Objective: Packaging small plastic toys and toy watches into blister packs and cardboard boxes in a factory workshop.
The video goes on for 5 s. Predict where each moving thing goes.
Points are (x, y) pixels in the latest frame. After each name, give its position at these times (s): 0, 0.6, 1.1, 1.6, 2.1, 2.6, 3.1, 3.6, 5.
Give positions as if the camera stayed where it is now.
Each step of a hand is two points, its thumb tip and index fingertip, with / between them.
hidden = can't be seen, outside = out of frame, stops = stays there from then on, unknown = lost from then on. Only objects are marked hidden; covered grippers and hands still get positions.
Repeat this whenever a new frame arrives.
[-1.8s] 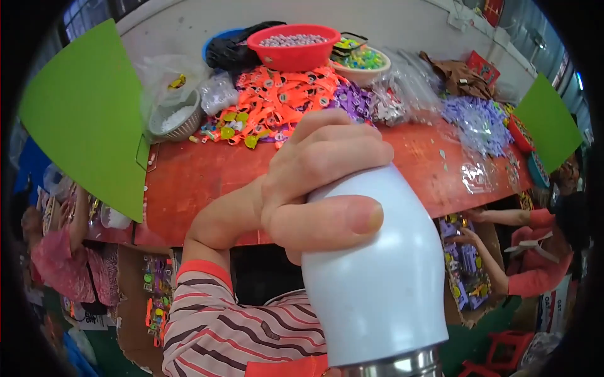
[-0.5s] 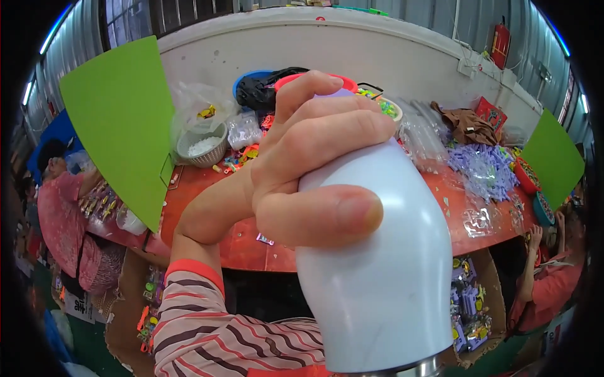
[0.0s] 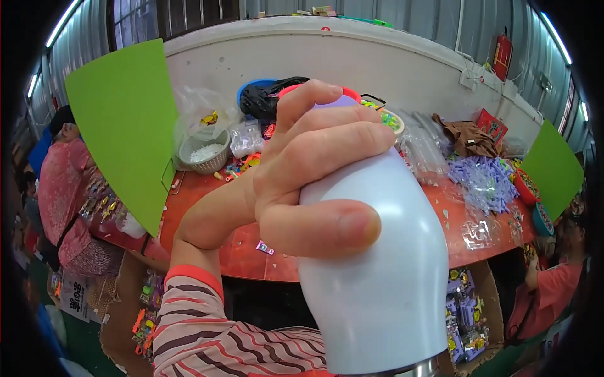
white and lilac steel bottle: (374, 254) (363, 239) (322, 221) (331, 245) (358, 246) (390, 257) (365, 274) (344, 304) (355, 310)
purple bottle cap: hidden hidden (367, 370) hidden hidden hidden hidden (389, 290) (387, 301)
left hand: (382, 212)/(381, 213) (351, 232)/(356, 174) (340, 213)/(328, 163) (352, 217)/(330, 189) (374, 221)/(369, 205) (391, 207)/(407, 212) (358, 261)/(367, 226) (329, 323)/(354, 284) (338, 327)/(365, 294)
right hand: (375, 362)/(372, 367) (373, 367)/(371, 365) (369, 369)/(368, 367) (370, 365)/(368, 363) (364, 361)/(364, 356) (372, 327)/(371, 324) (376, 334)/(372, 328) (396, 306)/(392, 282) (382, 311)/(388, 289)

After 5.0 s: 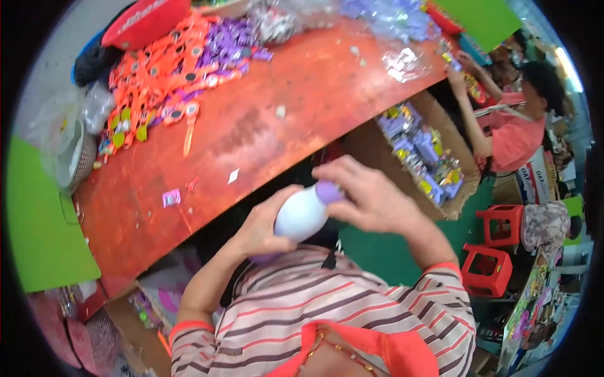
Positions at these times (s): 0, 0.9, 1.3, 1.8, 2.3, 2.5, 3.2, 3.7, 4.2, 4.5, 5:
white and lilac steel bottle: (299, 215) (306, 232) (361, 205) (374, 211) (346, 201) (348, 196) hidden hidden hidden hidden hidden
purple bottle cap: (329, 192) (347, 234) (378, 221) (396, 213) (353, 202) hidden hidden hidden hidden hidden hidden
red bag with white print: (334, 163) (334, 163) (334, 163) (334, 163) (334, 163) (334, 163) (334, 163) (334, 163) (325, 174) (330, 169) (325, 170)
left hand: (293, 245)/(299, 189) (297, 271)/(329, 205) (354, 226)/(367, 173) (359, 209)/(375, 171) (318, 157)/(328, 125) (317, 159)/(325, 127) (323, 161)/(321, 124) stops
right hand: (331, 209)/(322, 176) (340, 255)/(344, 219) (393, 182)/(404, 179) (391, 214)/(397, 200) (353, 197)/(359, 191) (351, 193)/(354, 190) (321, 158)/(322, 153) (322, 160)/(324, 156) (315, 185)/(318, 184) (320, 176)/(327, 162) (328, 172)/(328, 175)

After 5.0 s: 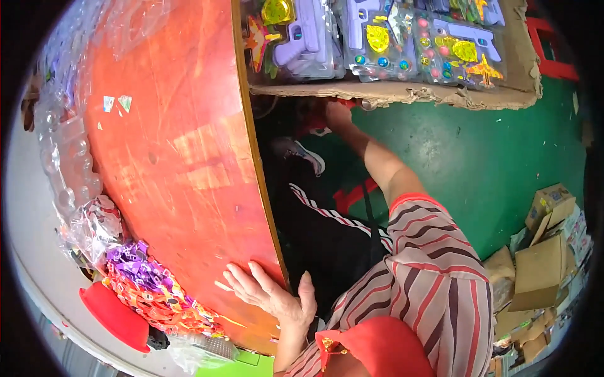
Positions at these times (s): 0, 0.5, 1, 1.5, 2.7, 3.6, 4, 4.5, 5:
stack of clear blister trays: (190, 348) (190, 348) (190, 348) (190, 348) (190, 348) (183, 331) (201, 366) (275, 312) (283, 325)
orange toy watch: (220, 322) (220, 322) (220, 322) (220, 322) (220, 322) (220, 322) (220, 322) (220, 322) (202, 321)
right hand: (324, 112)/(327, 111) (328, 101)/(333, 102) (337, 127)/(336, 111) (341, 188)/(339, 183) (116, 206)/(111, 198) (214, 300)/(212, 297) (202, 355)/(181, 339) (295, 314)/(268, 285) (298, 318)/(281, 297)

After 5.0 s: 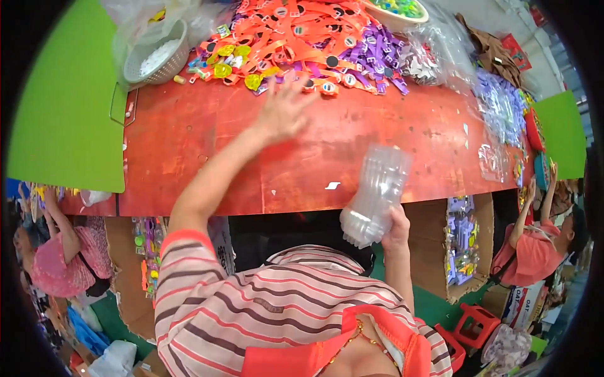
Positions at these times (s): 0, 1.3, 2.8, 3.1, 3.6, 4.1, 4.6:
stack of clear blister trays: (376, 195) (374, 170) (353, 164) (356, 173) (356, 174) (363, 179) (324, 163)
left hand: (313, 123)/(319, 96) (373, 167)/(366, 119) (344, 146)/(327, 109) (349, 158)/(334, 117) (356, 164)/(342, 113) (364, 169)/(360, 122) (292, 139)/(288, 105)
right hand: (389, 209)/(381, 192) (388, 165)/(384, 164) (389, 136)/(394, 135) (349, 155)/(349, 149) (359, 158)/(354, 154) (372, 155)/(366, 160) (457, 169)/(455, 164)

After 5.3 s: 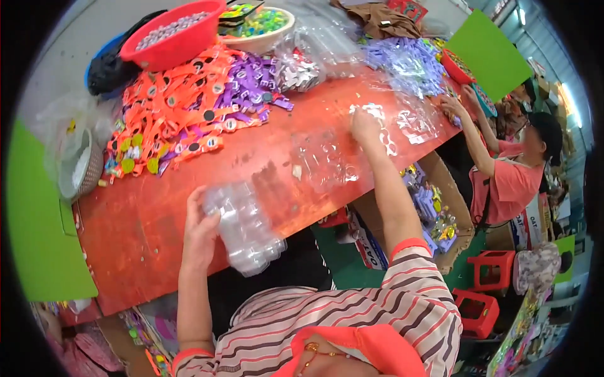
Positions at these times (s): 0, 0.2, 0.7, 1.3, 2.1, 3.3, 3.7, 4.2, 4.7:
stack of clear blister trays: (244, 227) (239, 231) (240, 229) (242, 228) (287, 214) (292, 226) (239, 217) (275, 226) (289, 232)
clear blister tray: (324, 158) (324, 158) (324, 158) (325, 109) stops
clear blister tray: (375, 128) (371, 130) (367, 104) (360, 102) stops
clear blister tray: hidden hidden hidden hidden hidden hidden (387, 183) (388, 149) (387, 147)
left hand: (217, 216)/(204, 187) (210, 218)/(200, 192) (208, 218)/(201, 193) (212, 219)/(203, 192) (280, 212)/(265, 169) (289, 224)/(279, 185) (209, 214)/(199, 184) (260, 219)/(247, 183) (283, 238)/(272, 194)
right hand: (352, 114)/(357, 116) (351, 120)/(355, 115) (339, 103)/(341, 95) (320, 118)/(320, 103) (284, 203)/(284, 195) (301, 212)/(300, 210) (422, 170)/(419, 171) (354, 144)/(360, 141) (286, 221)/(288, 225)

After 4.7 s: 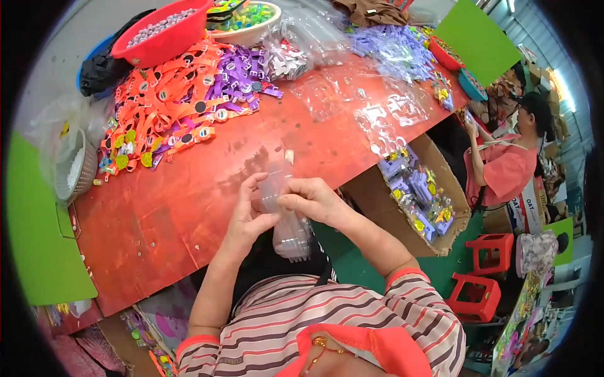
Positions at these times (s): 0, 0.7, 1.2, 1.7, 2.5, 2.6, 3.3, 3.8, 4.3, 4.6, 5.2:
stack of clear blister trays: (284, 212) (280, 224) (186, 210) (174, 204) stops
clear blister tray: (318, 94) (318, 94) (318, 94) (318, 94) (318, 94) (318, 94) (318, 94) (318, 94) (337, 94) (340, 95) (339, 87)
clear blister tray: hidden hidden (331, 147) (296, 188) (299, 106) (295, 106) (292, 123) (304, 93) (321, 77) stops
clear blister tray: hidden hidden (321, 159) (261, 194) (248, 166) (253, 171) (252, 171) (262, 151) (263, 137) (261, 143) (249, 140)
left hand: (278, 216)/(265, 175) (265, 214)/(260, 183) (155, 196)/(150, 180) (232, 196)/(230, 177) (225, 195)/(226, 190) (231, 195)/(233, 190) (258, 217)/(256, 194) (274, 193)/(271, 169) (306, 140)/(307, 118) (301, 143)/(301, 125) (286, 145)/(284, 125)
right hand: (280, 200)/(283, 205) (289, 205)/(284, 210) (370, 153)/(362, 154) (294, 168)/(290, 172) (320, 135)/(317, 119) (311, 130)/(313, 116) (310, 141)/(314, 127) (315, 118)/(307, 113) (333, 93)/(333, 87) (348, 108)/(347, 97) (337, 83)/(339, 79)

